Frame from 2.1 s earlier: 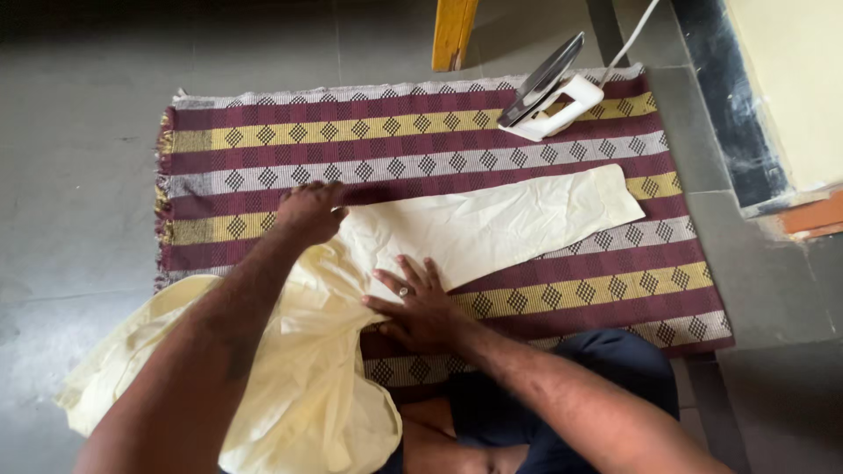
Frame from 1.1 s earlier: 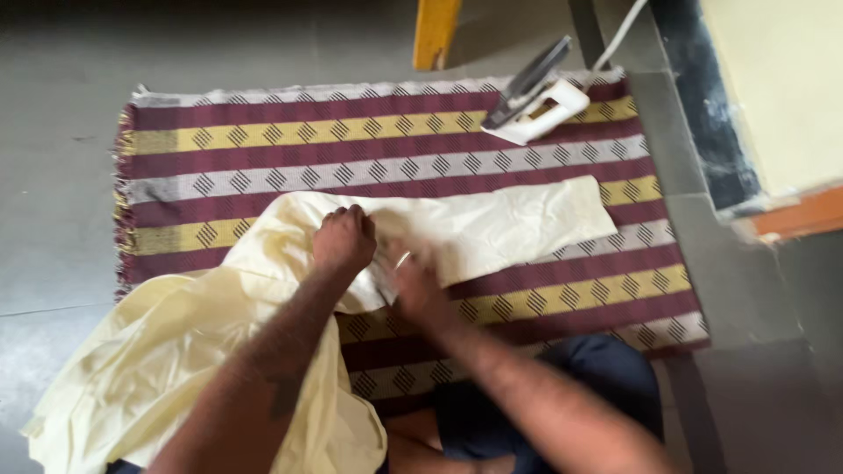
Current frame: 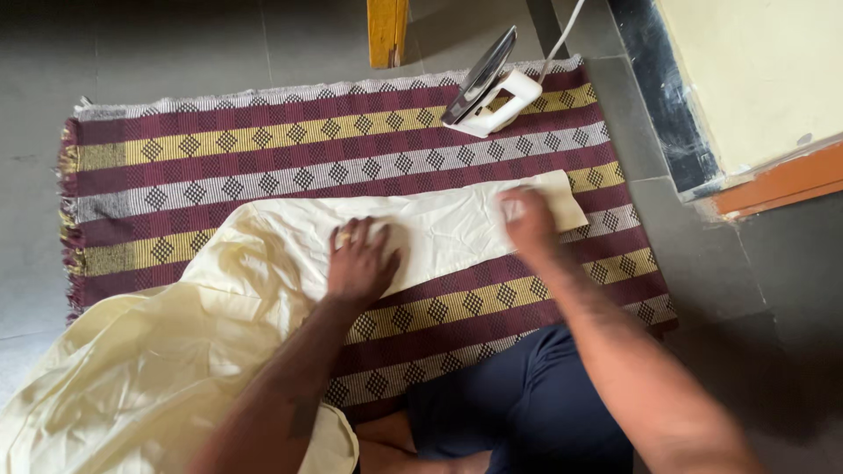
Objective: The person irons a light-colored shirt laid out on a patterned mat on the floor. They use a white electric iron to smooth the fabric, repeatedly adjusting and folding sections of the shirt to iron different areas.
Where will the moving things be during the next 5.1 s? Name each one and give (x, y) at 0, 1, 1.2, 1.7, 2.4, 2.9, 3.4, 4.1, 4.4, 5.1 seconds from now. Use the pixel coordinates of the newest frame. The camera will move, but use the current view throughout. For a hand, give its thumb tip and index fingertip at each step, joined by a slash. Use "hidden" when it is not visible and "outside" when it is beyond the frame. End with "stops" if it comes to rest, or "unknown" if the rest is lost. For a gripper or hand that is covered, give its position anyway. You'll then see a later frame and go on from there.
white electric iron: (490, 92) (490, 92) (490, 92) (490, 92) (490, 92) (480, 93) (406, 255) (391, 280) (350, 304) (314, 309)
pale yellow long-sleeved shirt: (250, 300) (243, 311) (244, 312) (253, 310) (253, 310) (253, 310) (253, 310) (253, 310) (244, 321) (256, 327)
left hand: (404, 253)/(385, 222) (309, 234)/(263, 209) (310, 233)/(262, 209) (396, 263)/(368, 229) (372, 277)/(331, 243) (370, 271)/(329, 239) (364, 272)/(325, 240) (336, 264)/(311, 242) (296, 246)/(296, 229) (259, 251)/(267, 210)
right hand: (513, 211)/(501, 194) (488, 210)/(506, 182) (488, 210)/(506, 181) (410, 247)/(414, 209) (494, 198)/(512, 170) (496, 105)/(493, 95) (392, 214)/(402, 227) (372, 222)/(386, 237) (326, 246)/(345, 256) (297, 264)/(325, 266)

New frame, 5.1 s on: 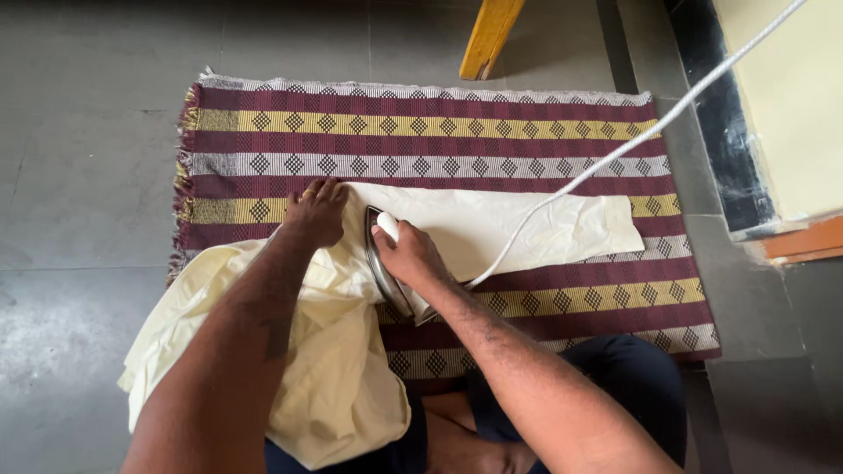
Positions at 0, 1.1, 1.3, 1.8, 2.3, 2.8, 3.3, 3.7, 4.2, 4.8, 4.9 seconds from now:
white electric iron: (399, 267) (381, 212) (377, 203) (388, 252) (397, 267) (378, 210) (398, 255) (431, 265) (424, 186) (474, 267) (480, 273)
left hand: (335, 219)/(345, 183) (331, 200)/(342, 190) (331, 200)/(341, 189) (343, 190)/(339, 187) (348, 194)/(345, 185) (335, 123)/(331, 130) (375, 143)/(369, 149) (385, 228)/(375, 194) (387, 227)/(376, 194) (389, 226)/(378, 193) (393, 227)/(383, 192)
right hand: (376, 231)/(396, 238) (355, 173)/(372, 184) (352, 161)/(369, 174) (368, 212)/(382, 225) (377, 238)/(394, 247) (354, 178)/(366, 188) (374, 222)/(394, 236) (414, 228)/(429, 240) (406, 145)/(420, 160) (457, 234)/(472, 242) (463, 235)/(476, 245)

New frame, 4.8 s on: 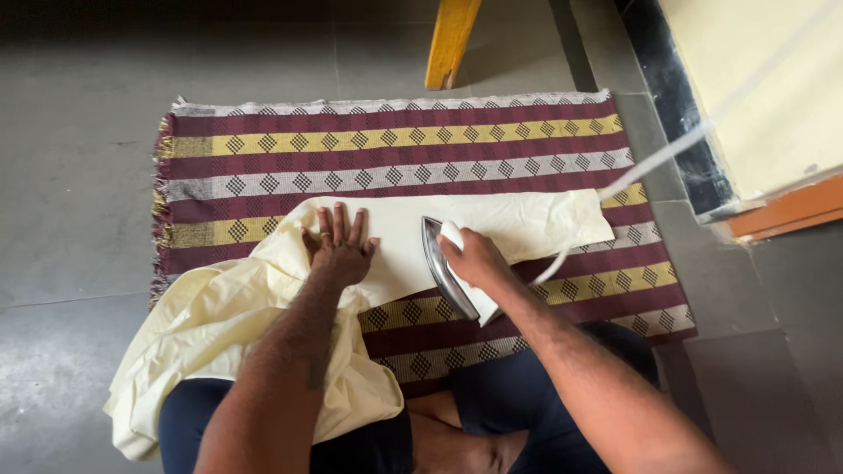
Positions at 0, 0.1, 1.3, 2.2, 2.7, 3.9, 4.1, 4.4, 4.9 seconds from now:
white electric iron: (460, 271) (466, 276) (516, 257) (533, 220) (550, 217) (566, 226) (561, 216) (555, 225) (537, 241)
left hand: (375, 239)/(362, 208) (379, 239)/(367, 207) (439, 236)/(421, 201) (494, 240)/(467, 197) (524, 244)/(501, 200) (529, 247)/(501, 203) (529, 249)/(501, 204) (487, 245)/(462, 211) (419, 258)/(386, 232)
right hand: (441, 240)/(456, 247) (446, 241)/(461, 250) (506, 228)/(523, 231) (524, 190)/(537, 169) (547, 187)/(562, 169) (563, 194)/(579, 179) (556, 185)/(576, 175) (536, 203)/(554, 193) (530, 255)/(541, 232)

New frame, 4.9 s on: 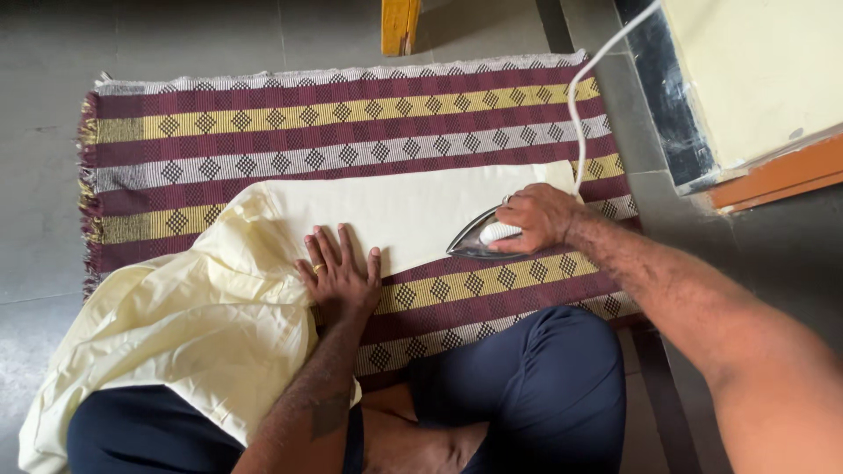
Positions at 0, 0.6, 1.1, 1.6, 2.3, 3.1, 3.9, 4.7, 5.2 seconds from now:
white electric iron: (503, 233) (504, 231) (481, 240) (459, 249) (429, 259) (511, 228) (393, 205) (321, 181) (323, 182)
left hand: (375, 252)/(339, 223) (378, 252)/(338, 225) (361, 247)/(324, 226) (358, 249)/(323, 228) (354, 249)/(321, 229) (413, 266)/(386, 231) (395, 255)/(361, 225) stops
right hand: (495, 249)/(507, 223) (497, 249)/(510, 221) (474, 258)/(484, 232) (451, 267)/(463, 242) (418, 277)/(427, 248) (504, 245)/(520, 222) (374, 201)/(388, 177) (296, 172)/(311, 149) (297, 173)/(321, 158)

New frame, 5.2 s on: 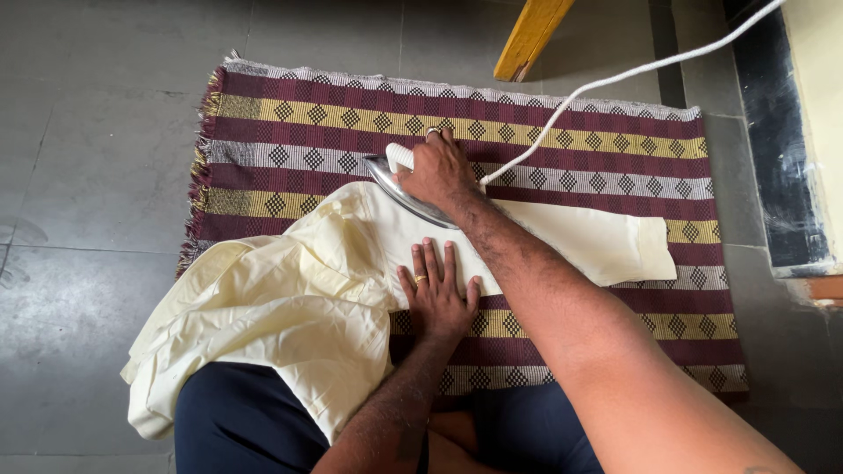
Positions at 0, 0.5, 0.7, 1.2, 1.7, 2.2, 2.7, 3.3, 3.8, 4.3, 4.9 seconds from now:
white electric iron: (420, 188) (439, 215) (440, 248) (415, 255) (399, 210) (405, 236) (424, 292) (441, 196) (485, 283) (501, 220) (534, 265)
left hand: (474, 278)/(444, 241) (450, 274)/(416, 250) (410, 246)/(378, 238) (370, 138)/(355, 131) (367, 119)/(368, 117) (384, 148)/(382, 147) (376, 234)/(383, 197) (399, 286)/(382, 201) (423, 286)/(416, 204) (442, 296)/(440, 209) (444, 297)/(443, 211)
right hand: (399, 176)/(423, 165) (421, 194)/(442, 191) (424, 219)/(440, 221) (393, 220)/(416, 231) (369, 162)/(376, 182) (385, 181)/(391, 213) (407, 243)/(416, 260) (425, 140)/(432, 175) (471, 236)/(480, 262) (497, 168)/(499, 204) (529, 220)/(532, 248)

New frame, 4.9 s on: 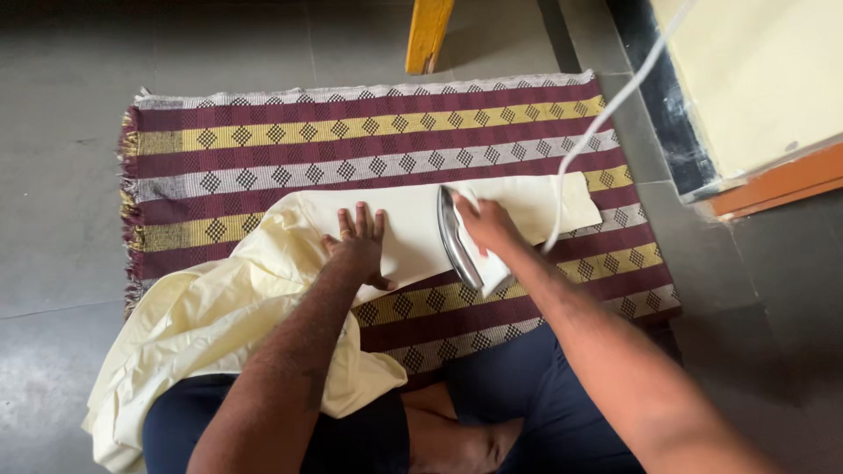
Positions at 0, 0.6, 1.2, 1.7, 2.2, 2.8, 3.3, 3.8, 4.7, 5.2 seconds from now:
white electric iron: (472, 241) (484, 195) (514, 224) (529, 195) (542, 185) (554, 214) (557, 161) (603, 238) (584, 168) (584, 169)
left hand: (395, 291)/(377, 210) (448, 267)/(433, 187) (448, 260)/(432, 182) (494, 250)/(473, 177) (497, 251)/(477, 177) (522, 242)/(504, 171) (523, 244)/(507, 172) (526, 245)/(511, 175) (558, 212)/(527, 173) (558, 213)/(528, 173)
right hand: (457, 200)/(467, 226) (474, 152)/(481, 180) (504, 196)/(515, 172) (522, 163)/(539, 141) (534, 154)/(549, 134) (551, 184)/(567, 164) (552, 130)/(567, 108) (599, 209)/(610, 190) (575, 142)/(592, 110) (576, 144)/(597, 107)

